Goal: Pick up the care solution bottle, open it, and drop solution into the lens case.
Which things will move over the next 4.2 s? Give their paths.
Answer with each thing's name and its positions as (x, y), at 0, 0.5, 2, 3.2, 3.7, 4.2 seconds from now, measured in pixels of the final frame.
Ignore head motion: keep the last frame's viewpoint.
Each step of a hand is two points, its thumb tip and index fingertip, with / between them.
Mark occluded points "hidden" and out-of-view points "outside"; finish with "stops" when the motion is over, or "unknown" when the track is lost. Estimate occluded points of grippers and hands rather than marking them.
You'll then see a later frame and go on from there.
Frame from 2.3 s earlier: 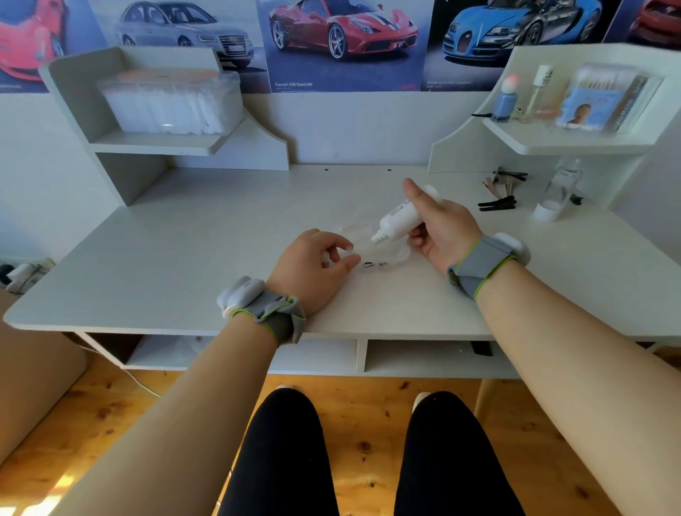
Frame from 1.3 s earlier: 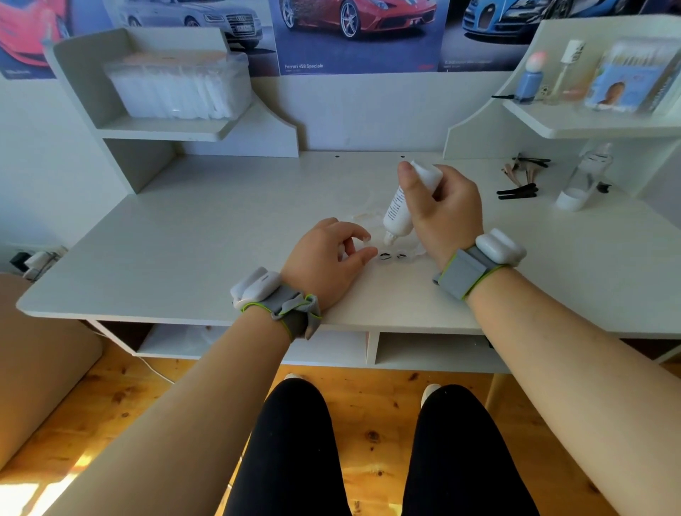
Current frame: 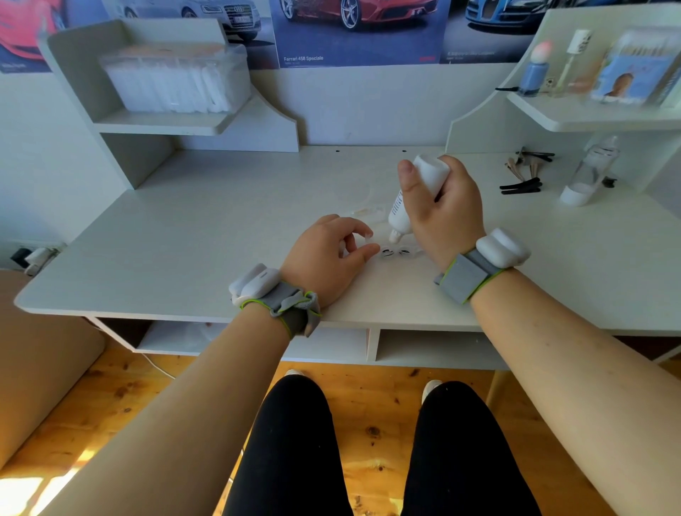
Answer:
white care solution bottle: (416, 194) (415, 195) (447, 188) (437, 192) (438, 192) (446, 186)
right hand: (404, 161)/(426, 187) (402, 162)/(423, 186) (448, 143)/(455, 175) (427, 154)/(444, 180) (430, 154)/(442, 177) (443, 143)/(451, 173)

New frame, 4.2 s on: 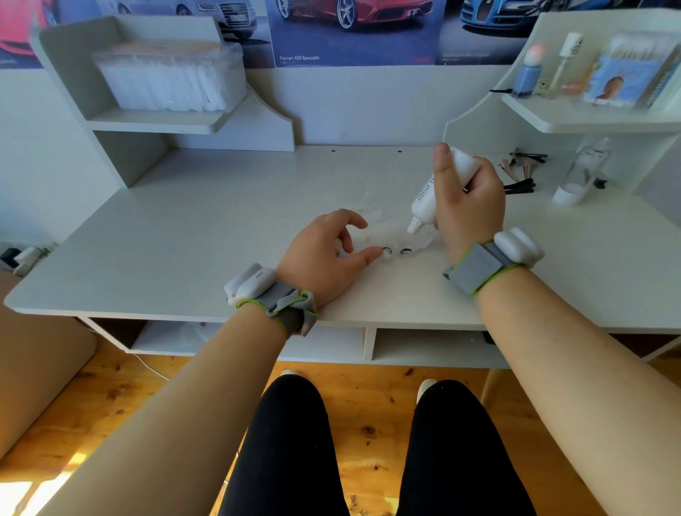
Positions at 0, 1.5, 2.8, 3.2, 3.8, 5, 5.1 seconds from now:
white care solution bottle: (442, 186) (476, 214) (462, 214) (442, 215) (388, 247) (407, 249) (408, 247)
small white bottle cap: (340, 248) (348, 201) (390, 200) (381, 184) hidden (367, 185) (371, 183)
left hand: (379, 243)/(367, 223) (352, 200)/(356, 204) (412, 184)/(400, 204) (392, 187)/(395, 173) (368, 161)/(376, 169) (379, 183)/(356, 210) (376, 184)/(361, 207)
right hand: (439, 143)/(447, 174) (495, 189)/(473, 206) (503, 177)/(478, 194) (468, 191)/(443, 204) (411, 214)/(388, 240) (424, 212)/(385, 264) (427, 211)/(386, 260)

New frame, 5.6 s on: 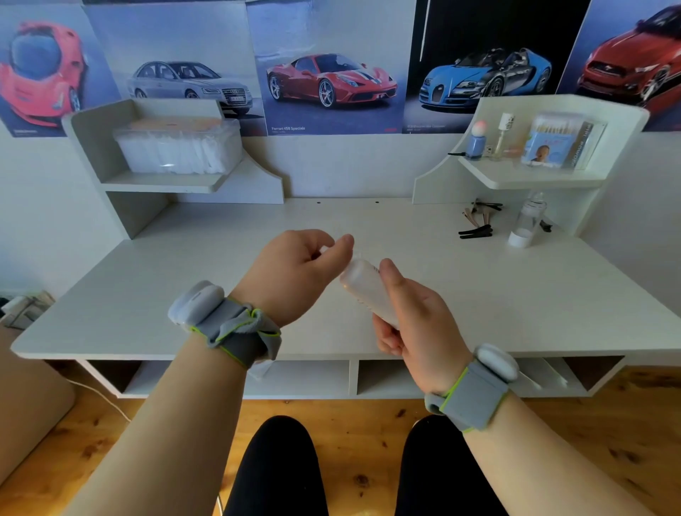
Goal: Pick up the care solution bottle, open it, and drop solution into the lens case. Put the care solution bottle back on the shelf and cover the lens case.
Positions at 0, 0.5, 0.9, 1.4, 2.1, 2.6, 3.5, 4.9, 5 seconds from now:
white care solution bottle: (370, 290) (383, 278) (488, 161) (559, 120) (553, 139) (536, 143) stops
small white bottle cap: (327, 252) (339, 231) (492, 102) (578, 76) (569, 102) (550, 105) stops
left hand: (348, 233)/(326, 270) (351, 220)/(334, 248) (329, 242)/(322, 264) (331, 251)/(326, 268) (338, 262)/(346, 269) (361, 283)/(354, 271) (348, 282)/(346, 269) (370, 283)/(363, 273) (369, 283)/(364, 274)
right hand: (383, 265)/(379, 314) (400, 256)/(368, 286) (490, 160)/(482, 167) (553, 123)/(558, 140) (547, 142)/(544, 156) (528, 148)/(530, 155) (416, 286)/(398, 257) (382, 289)/(377, 285) (383, 291)/(377, 286)

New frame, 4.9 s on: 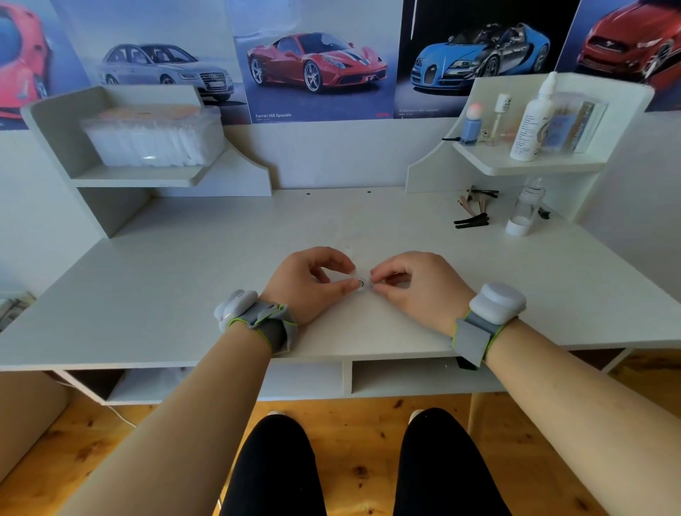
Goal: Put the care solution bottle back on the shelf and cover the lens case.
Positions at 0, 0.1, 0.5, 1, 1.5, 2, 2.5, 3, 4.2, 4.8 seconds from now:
clear twin-well contact lens case: (366, 282) (367, 283) (366, 284) (367, 284) (367, 285) (364, 279) (355, 261) (358, 249) (342, 253) (345, 259)
small clear hinged storage box: (339, 238) (339, 238) (339, 238) (339, 238) (339, 238) (339, 238) hidden hidden (333, 250) (336, 256)
left hand: (362, 279)/(354, 268) (361, 279)/(355, 269) (363, 280)/(361, 271) (364, 286)/(362, 278) (365, 287)/(362, 282) (357, 272)/(358, 271) (344, 257)/(347, 256) (330, 245)/(329, 243) (318, 246)/(316, 235) (323, 248)/(324, 238)
right hand: (375, 285)/(369, 280) (376, 286)/(370, 282) (376, 289)/(369, 284) (377, 290)/(368, 274) (376, 288)/(367, 274) (376, 282)/(366, 271) (367, 264)/(356, 252) (373, 242)/(366, 229) (354, 243)/(352, 237) (356, 251)/(348, 250)

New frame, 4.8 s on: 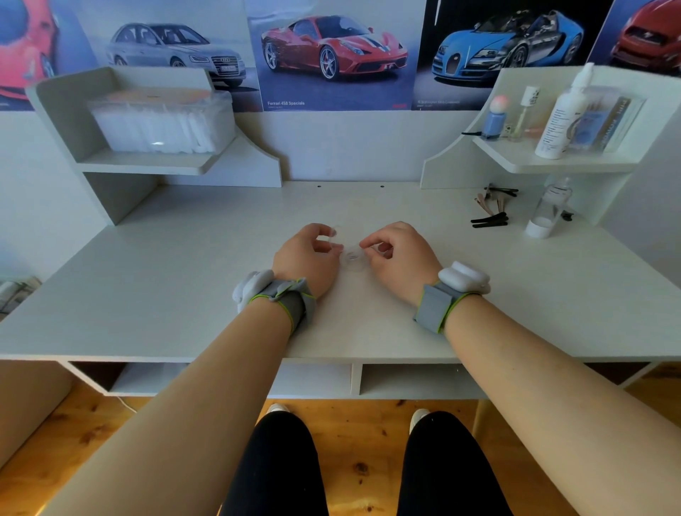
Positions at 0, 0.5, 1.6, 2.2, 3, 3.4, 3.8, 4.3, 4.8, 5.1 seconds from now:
left hand: (335, 244)/(336, 234) (337, 243)/(339, 237) (351, 248)/(346, 238) (353, 248)/(355, 245) (364, 257)/(359, 248) (368, 260)/(357, 251) (367, 259)/(357, 253) (368, 261)/(356, 257) (345, 238)/(352, 245) (327, 236)/(338, 243)
right hand: (369, 248)/(361, 246) (369, 252)/(362, 250) (366, 252)/(365, 252) (368, 254)/(366, 241) (367, 258)/(360, 249) (366, 265)/(359, 251) (363, 253)/(361, 254) (363, 258)/(362, 259) (365, 269)/(356, 253) (363, 264)/(361, 247)

